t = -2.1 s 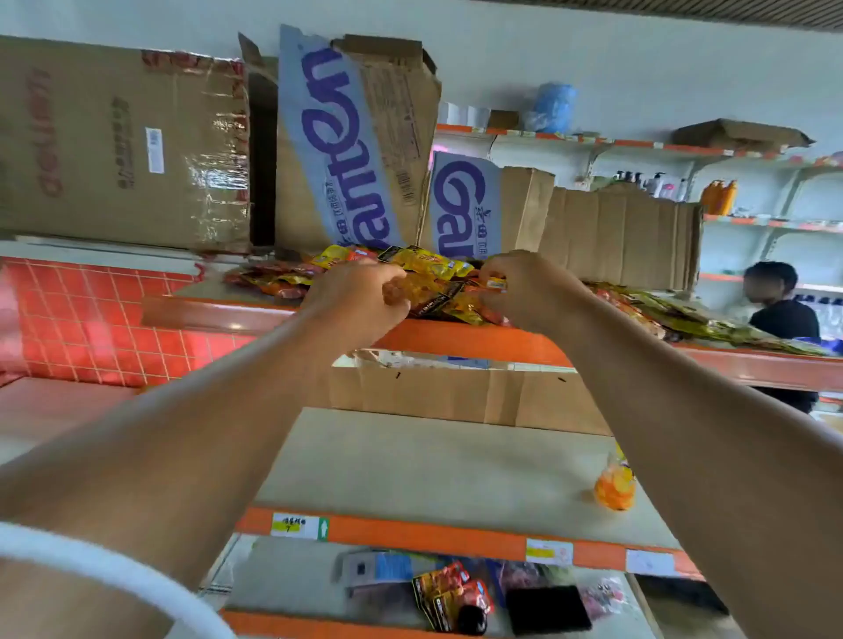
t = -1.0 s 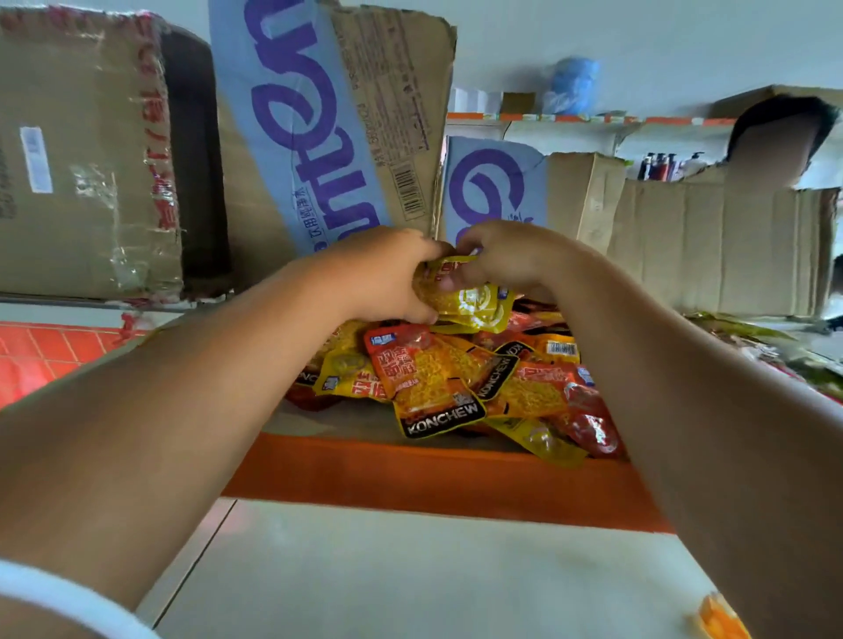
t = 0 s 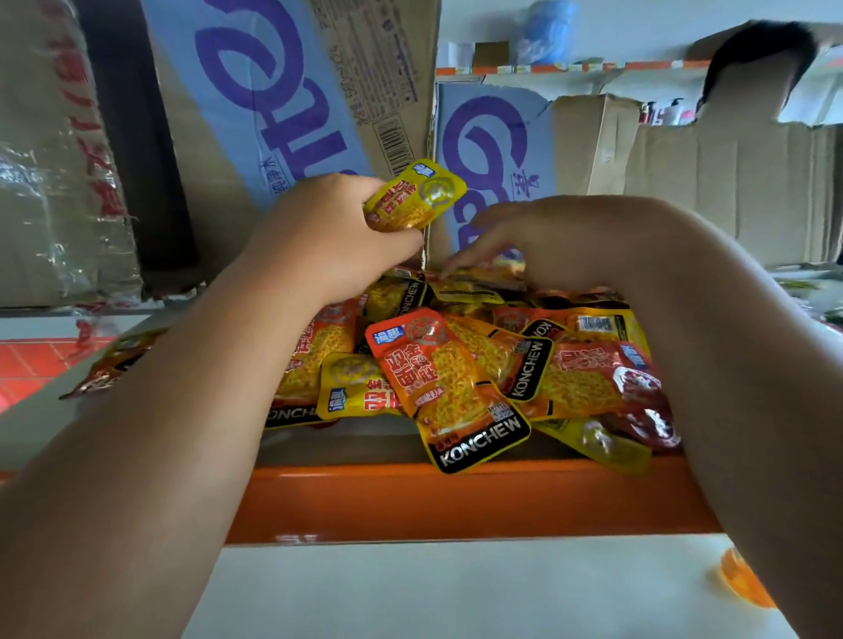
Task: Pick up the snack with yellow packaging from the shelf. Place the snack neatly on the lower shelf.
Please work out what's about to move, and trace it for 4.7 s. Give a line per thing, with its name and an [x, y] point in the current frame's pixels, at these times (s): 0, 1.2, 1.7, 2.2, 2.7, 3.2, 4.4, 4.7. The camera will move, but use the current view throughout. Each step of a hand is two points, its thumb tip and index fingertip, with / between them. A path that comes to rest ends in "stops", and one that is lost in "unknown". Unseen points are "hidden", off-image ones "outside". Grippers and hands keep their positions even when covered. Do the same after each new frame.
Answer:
yellow Konchew snack packet: [411, 198] [454, 331] [458, 314] [237, 277] outside outside [99, 505] [136, 504]
yellow Konchew snack packet: hidden [531, 269] [532, 271] [386, 243] outside outside [147, 507] [164, 511]
left hand: [420, 228]/[400, 228] [462, 364]/[447, 299] [465, 340]/[442, 281] [265, 312]/[232, 246] outside outside [89, 525]/[97, 505] [130, 500]/[144, 482]
right hand: [539, 259]/[438, 275] [492, 264]/[519, 243] [485, 269]/[495, 240] [343, 247]/[369, 207] outside outside [134, 512]/[152, 512] [156, 505]/[182, 502]

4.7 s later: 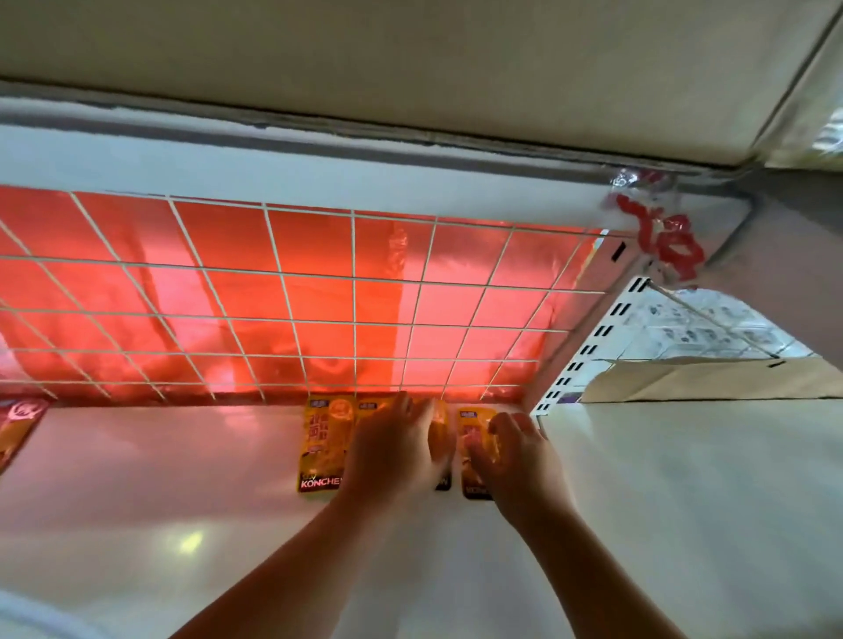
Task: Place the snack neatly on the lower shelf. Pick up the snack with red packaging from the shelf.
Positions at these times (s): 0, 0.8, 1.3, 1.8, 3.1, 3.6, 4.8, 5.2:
red Konchew snack packet: hidden hidden hidden hidden outside outside outside [352, 500]
left hand: [447, 441]/[431, 413] [444, 466]/[432, 424] [444, 465]/[427, 421] [509, 408]/[514, 336] outside outside outside [341, 399]/[339, 423]
right hand: [473, 444]/[490, 438] [467, 451]/[467, 419] [473, 452]/[477, 418] [532, 390]/[529, 335] outside outside unknown

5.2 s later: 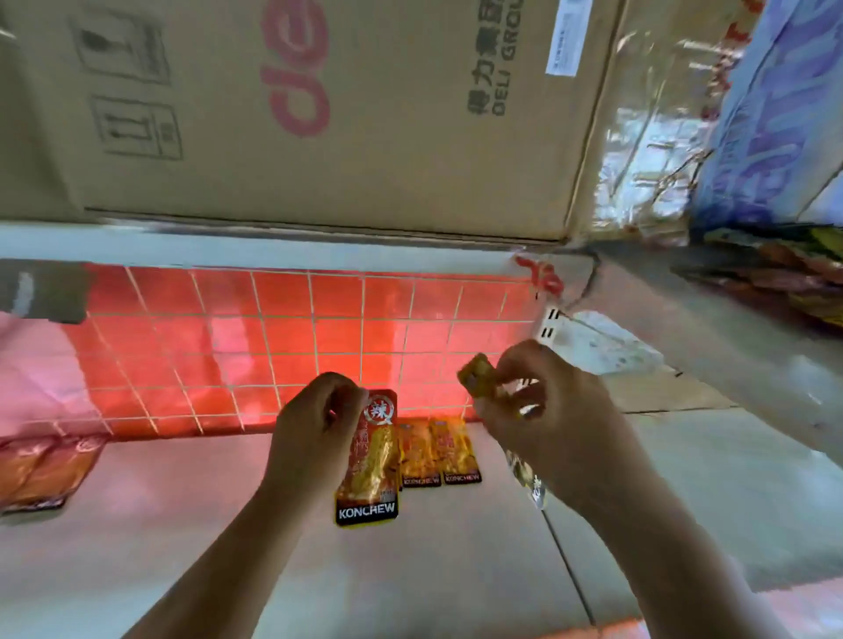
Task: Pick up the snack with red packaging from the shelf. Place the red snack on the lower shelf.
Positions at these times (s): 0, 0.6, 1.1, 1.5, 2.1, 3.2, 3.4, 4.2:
yellow Konchew snack packet: [507, 428] [423, 534] [487, 446] [481, 441] [482, 441] [490, 452] stops
red Konchew snack packet: [370, 458] [322, 526] [312, 529] [307, 527] [304, 523] [95, 489] [75, 483] [75, 471]
left hand: [360, 392]/[361, 405] [340, 549]/[313, 501] [334, 552]/[308, 515] [333, 550]/[305, 515] [322, 547]/[297, 516] [97, 516]/[95, 480] [53, 524]/[58, 488] [58, 517]/[68, 495]
right hand: [472, 398]/[495, 383] [410, 554]/[427, 522] [476, 453]/[486, 446] [470, 443]/[484, 435] [471, 444]/[482, 430] [91, 538]/[104, 483] [75, 524]/[104, 468] [82, 506]/[105, 459]

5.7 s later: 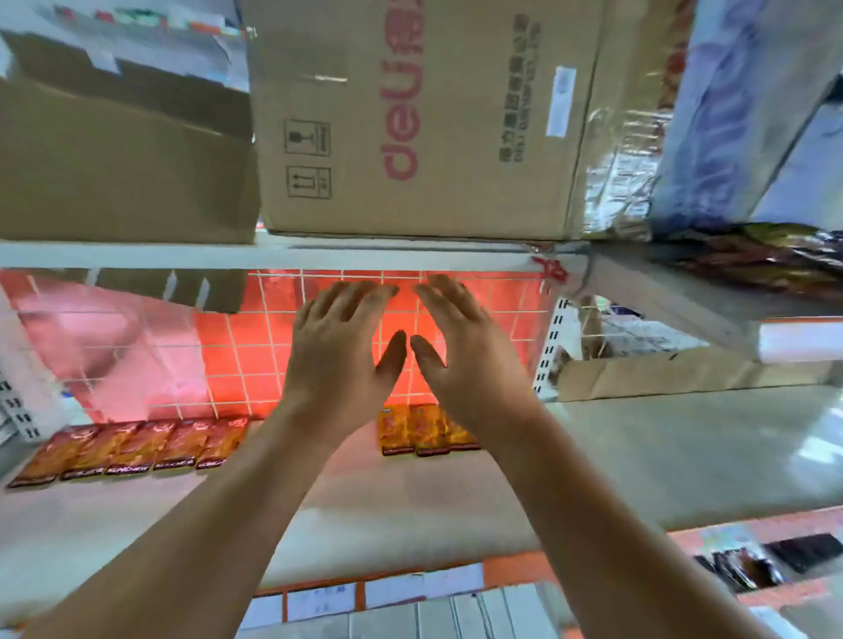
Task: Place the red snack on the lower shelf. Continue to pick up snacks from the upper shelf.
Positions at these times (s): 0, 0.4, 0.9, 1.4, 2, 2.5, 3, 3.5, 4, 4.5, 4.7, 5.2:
red Konchew snack packet: hidden hidden hidden [720, 256] [725, 250] [741, 262] [733, 269] [710, 283] [717, 292] [708, 289] [692, 273] [413, 306]
red Konchew snack packet: hidden hidden hidden [786, 275] [803, 247] [780, 277] [749, 280] [762, 248] [755, 260] [756, 258] [749, 254] [481, 299]
left hand: [397, 334]/[389, 292] [772, 312]/[754, 258] [741, 280]/[742, 256] [713, 254]/[722, 252] [717, 255]/[719, 252] [730, 277]/[741, 276] [748, 294]/[742, 270] [677, 245]/[725, 257] [757, 296]/[702, 283] [713, 307]/[719, 279] [698, 296]/[710, 268] [424, 325]/[420, 303]
right hand: [416, 340]/[421, 288] [814, 303]/[806, 232] outside/[835, 265] [781, 286]/[766, 274] outside [805, 217]/[792, 219] [774, 295]/[772, 263] [786, 265]/[792, 246] [779, 276]/[789, 258] [775, 280]/[782, 260] [766, 277]/[764, 259] [478, 320]/[483, 303]

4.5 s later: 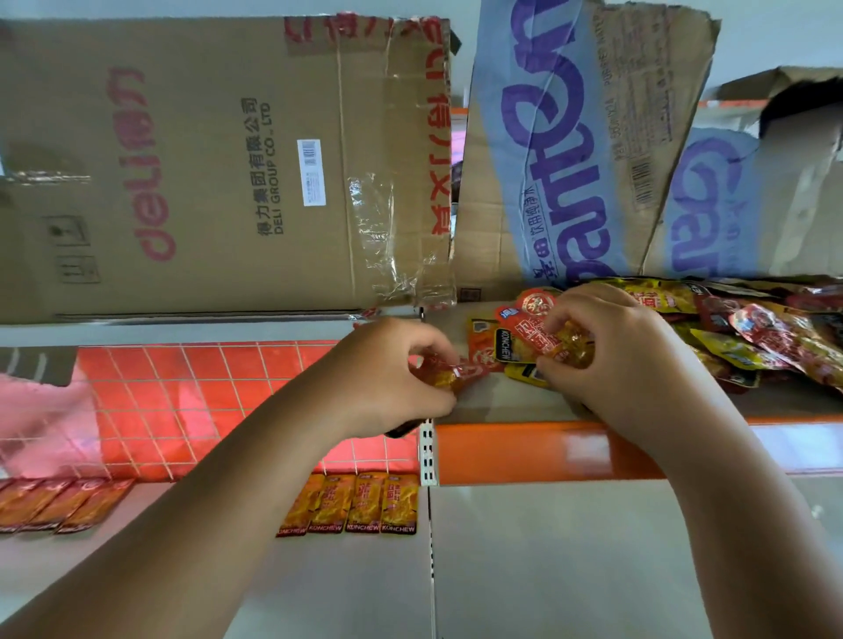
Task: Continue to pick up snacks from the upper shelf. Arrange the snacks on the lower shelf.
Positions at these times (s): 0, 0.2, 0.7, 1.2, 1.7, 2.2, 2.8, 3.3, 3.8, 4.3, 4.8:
red Konchew snack packet: [445, 375] [409, 358] [156, 389] [127, 543] [135, 539] [148, 505] [140, 501] [140, 502] [137, 501] [135, 498] hidden
red Konchew snack packet: [547, 329] [522, 327] [232, 378] [175, 557] [170, 540] [162, 506] [167, 506] [166, 505] [161, 503] [160, 501] [136, 493]
left hand: [449, 398]/[464, 362] [418, 386]/[429, 352] [162, 410]/[164, 386] [135, 545]/[135, 538] [107, 586]/[139, 536] [127, 547]/[149, 505] [133, 514]/[148, 497] [130, 518]/[152, 492] [135, 508]/[152, 493] [135, 506]/[151, 486] [118, 485]/[137, 464]
right hand: [536, 363]/[547, 336] [504, 362]/[518, 337] [208, 407]/[208, 389] [142, 545]/[173, 542] [148, 552]/[169, 519] [143, 507]/[170, 485] [153, 512]/[173, 492] [154, 511]/[174, 489] [149, 509]/[173, 489] [148, 510]/[173, 488] [135, 494]/[149, 464]

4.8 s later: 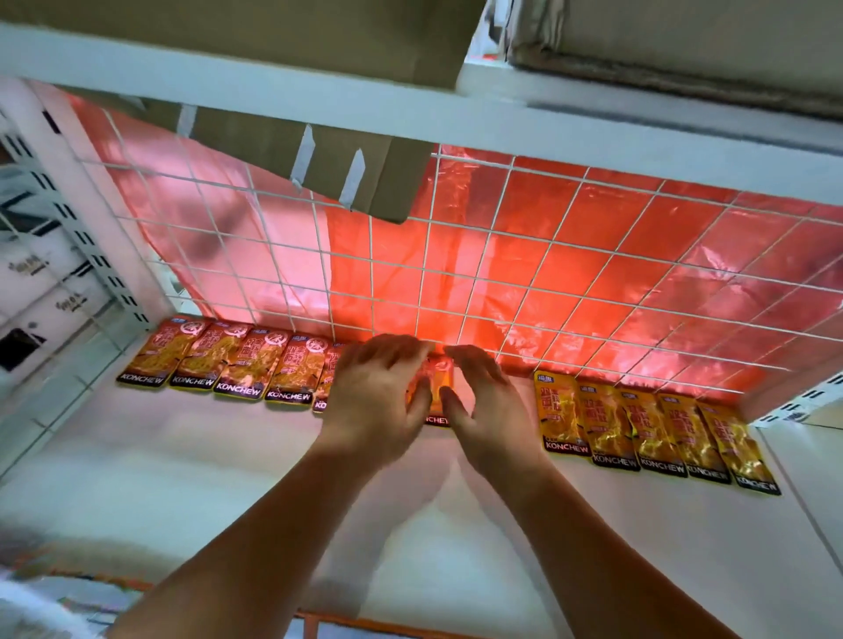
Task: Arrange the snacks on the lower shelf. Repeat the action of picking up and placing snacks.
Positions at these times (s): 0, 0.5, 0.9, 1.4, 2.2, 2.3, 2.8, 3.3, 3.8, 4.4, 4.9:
red Konchew snack packet: hidden hidden hidden outside outside outside outside outside outside outside [634, 393]
yellow Konchew snack packet: hidden hidden hidden outside outside outside hidden outside outside outside [824, 383]
left hand: [424, 377]/[426, 345] outside unknown
right hand: [442, 390]/[442, 348] outside unknown

